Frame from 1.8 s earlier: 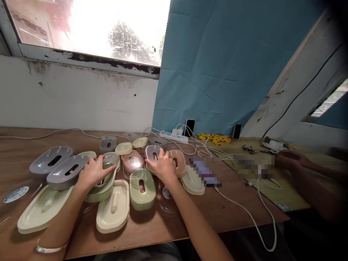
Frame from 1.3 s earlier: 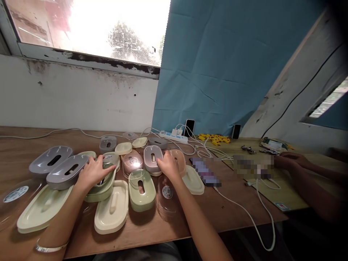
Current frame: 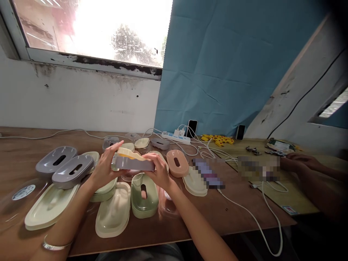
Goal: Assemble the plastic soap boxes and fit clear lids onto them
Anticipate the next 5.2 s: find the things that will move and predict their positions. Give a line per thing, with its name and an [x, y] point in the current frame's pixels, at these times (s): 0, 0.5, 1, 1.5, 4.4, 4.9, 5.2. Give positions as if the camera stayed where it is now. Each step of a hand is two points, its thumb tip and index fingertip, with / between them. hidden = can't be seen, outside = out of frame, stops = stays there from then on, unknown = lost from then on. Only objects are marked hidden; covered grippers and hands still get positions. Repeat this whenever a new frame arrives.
purple soap box with cream base: [133, 161] [133, 162] [136, 155] [148, 153] [137, 174] stops
clear plastic lid: hidden hidden hidden [112, 156] [136, 164] stops
left hand: [126, 166]/[122, 143] [124, 164]/[120, 163] [124, 161]/[118, 150] [119, 157]/[108, 147] [129, 173]/[136, 162] [131, 178]/[139, 165] [132, 181]/[140, 164]
right hand: [144, 167]/[141, 158] [142, 167]/[141, 157] [148, 157]/[151, 156] [153, 154]/[154, 154] unknown

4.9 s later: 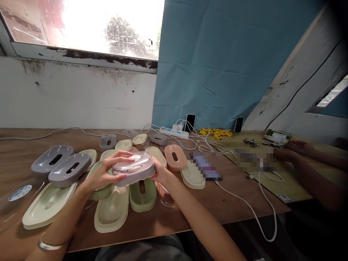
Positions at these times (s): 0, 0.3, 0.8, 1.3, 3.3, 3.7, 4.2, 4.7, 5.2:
purple soap box with cream base: [133, 172] [133, 171] [130, 171] [132, 166] [89, 141] stops
clear plastic lid: [132, 162] [132, 161] [129, 162] [131, 156] [89, 138] stops
left hand: [127, 175]/[135, 161] [128, 177]/[136, 160] [126, 178]/[133, 162] [127, 168]/[127, 148] [115, 135]/[115, 134] [114, 146]/[113, 141] [112, 148]/[112, 143] [113, 143]/[111, 144] [113, 150]/[112, 146]

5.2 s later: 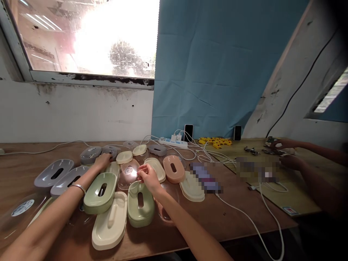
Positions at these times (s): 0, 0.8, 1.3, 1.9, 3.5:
purple slotted soap tray: [111, 152] [119, 154] [118, 154] [119, 167] [148, 162]
cream soap box base: [125, 157] hidden hidden [122, 149] hidden
left hand: [114, 162]/[112, 159] [118, 160]/[121, 158] [117, 155]/[117, 150] [122, 159]/[121, 149] unknown
right hand: [140, 173]/[139, 169] [126, 154]/[128, 154] [125, 148]/[126, 148] [132, 165]/[134, 162] [150, 159]/[155, 158]

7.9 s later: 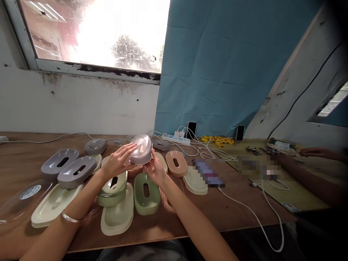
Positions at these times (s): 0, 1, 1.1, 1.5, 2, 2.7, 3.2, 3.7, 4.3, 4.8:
purple slotted soap tray: [140, 152] [93, 144] [91, 143] [90, 147] [95, 139] stops
clear plastic lid: [140, 145] [93, 139] [91, 139] [90, 142] [95, 135] stops
green slotted soap tray: [113, 187] [113, 187] [113, 187] [113, 187] [113, 187] [113, 187] [113, 187] [113, 188] [119, 195] [121, 201]
left hand: [137, 164]/[140, 146] [91, 149]/[91, 138] [90, 147]/[90, 136] [86, 150]/[87, 139] [94, 143]/[94, 133] [92, 147]/[94, 137] [106, 144]/[106, 137] [117, 198]/[125, 162] [110, 225]/[129, 177] [113, 229]/[132, 180]
right hand: [152, 149]/[146, 150] [149, 150]/[146, 148] [150, 150]/[146, 148] [149, 150]/[146, 148] [150, 151]/[146, 148] [149, 151]/[146, 149] [136, 159]/[135, 156] unknown

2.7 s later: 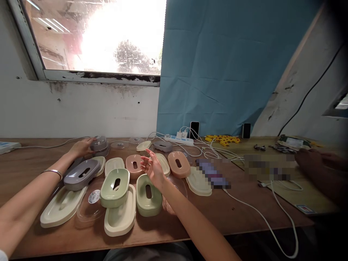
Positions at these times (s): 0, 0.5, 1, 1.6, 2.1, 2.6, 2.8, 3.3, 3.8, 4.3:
green slotted soap tray: [115, 186] [115, 186] [115, 189] [121, 197] [122, 202] [123, 213] [123, 211] [130, 208] [125, 209] [125, 209]
green slotted soap tray: [149, 194] [149, 194] [149, 194] [149, 194] [149, 196] [149, 193] [148, 191] [156, 163] [156, 169] [156, 179]
cream soap box base: [120, 215] [120, 215] [120, 215] [120, 215] [120, 215] [123, 239] [124, 238] [132, 233] [127, 235] [123, 236]
cream soap box base: [163, 163] [163, 163] [163, 163] [163, 163] [163, 163] [163, 163] [163, 163] [153, 174] [153, 183] [151, 195]
left hand: [96, 150]/[97, 140] [108, 147]/[108, 140] [119, 200]/[127, 164] [112, 226]/[131, 178] [116, 230]/[133, 182] [116, 244]/[132, 192] [119, 241]/[132, 193] [134, 236]/[139, 196] [125, 227]/[129, 190] [102, 215]/[108, 184]
right hand: [150, 152]/[147, 150] [137, 161]/[136, 158] unknown

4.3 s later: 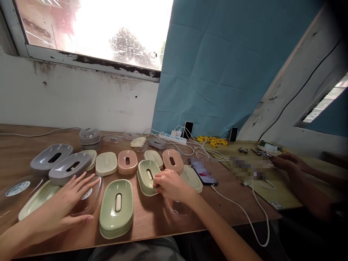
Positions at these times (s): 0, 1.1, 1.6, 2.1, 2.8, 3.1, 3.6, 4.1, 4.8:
green slotted soap tray: [117, 205] [117, 205] [117, 205] [117, 205] [119, 211] [120, 210] [121, 209] [115, 204] [112, 200]
green slotted soap tray: [150, 175] [149, 189] [147, 187] [147, 189] [145, 188] [144, 187] [144, 186] stops
cream soap box base: [148, 191] [145, 210] [143, 208] [142, 210] [143, 205] [141, 205] [142, 205] [143, 205] [147, 205]
clear plastic lid with sticker: [87, 197] [87, 199] [88, 198] [87, 194] [120, 203] [121, 203] [119, 201] [115, 195] [111, 190]
clear plastic lid with sticker: [176, 204] [176, 204] [176, 204] [176, 204] [176, 204] [176, 204] [176, 204] [176, 204] [170, 189]
left hand: [94, 212]/[100, 180] [79, 214]/[99, 179] [80, 215]/[100, 178] [85, 210]/[97, 169] [116, 228]/[127, 182] [117, 223]/[127, 183] [117, 224]/[127, 184] [114, 215]/[123, 179] [114, 210]/[122, 179]
right hand: [159, 188]/[158, 191] [157, 207]/[153, 208] [156, 204]/[151, 206] [146, 216]/[145, 201] [150, 213]/[133, 171] [148, 217]/[132, 173] [151, 217]/[132, 174] [151, 222]/[137, 173] [179, 222]/[162, 173]

